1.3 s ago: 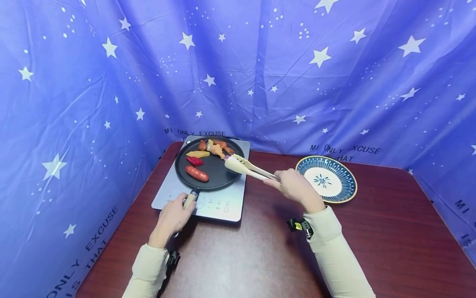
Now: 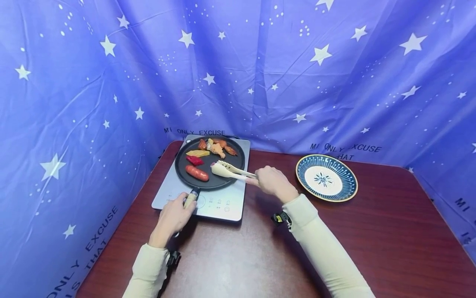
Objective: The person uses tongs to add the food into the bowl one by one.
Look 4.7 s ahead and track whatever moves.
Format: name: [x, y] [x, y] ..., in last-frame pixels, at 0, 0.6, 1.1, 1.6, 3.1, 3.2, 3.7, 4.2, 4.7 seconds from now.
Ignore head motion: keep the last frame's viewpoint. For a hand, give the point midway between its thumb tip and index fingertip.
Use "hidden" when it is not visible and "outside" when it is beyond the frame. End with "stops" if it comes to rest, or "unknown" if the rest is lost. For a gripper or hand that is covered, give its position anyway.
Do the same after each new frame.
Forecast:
cream and metal kitchen tongs: [241, 175] [237, 172] [233, 171] [231, 170] [226, 166] [226, 166] [228, 164] [242, 162] [276, 166]
white and purple food piece: [217, 166] [214, 163] hidden hidden hidden hidden [211, 158] stops
right hand: [258, 184] [253, 181] [249, 181] [247, 180] [241, 176] [242, 176] [243, 175] [260, 174] [293, 178]

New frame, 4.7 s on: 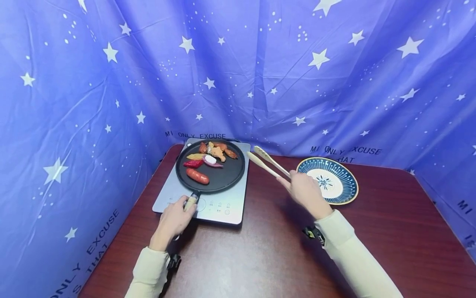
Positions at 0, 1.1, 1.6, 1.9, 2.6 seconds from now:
cream and metal kitchen tongs: [276, 169] [330, 193] [336, 201] [339, 203] [338, 206]
right hand: [292, 181] [346, 211] [357, 219] [356, 222] [351, 223]

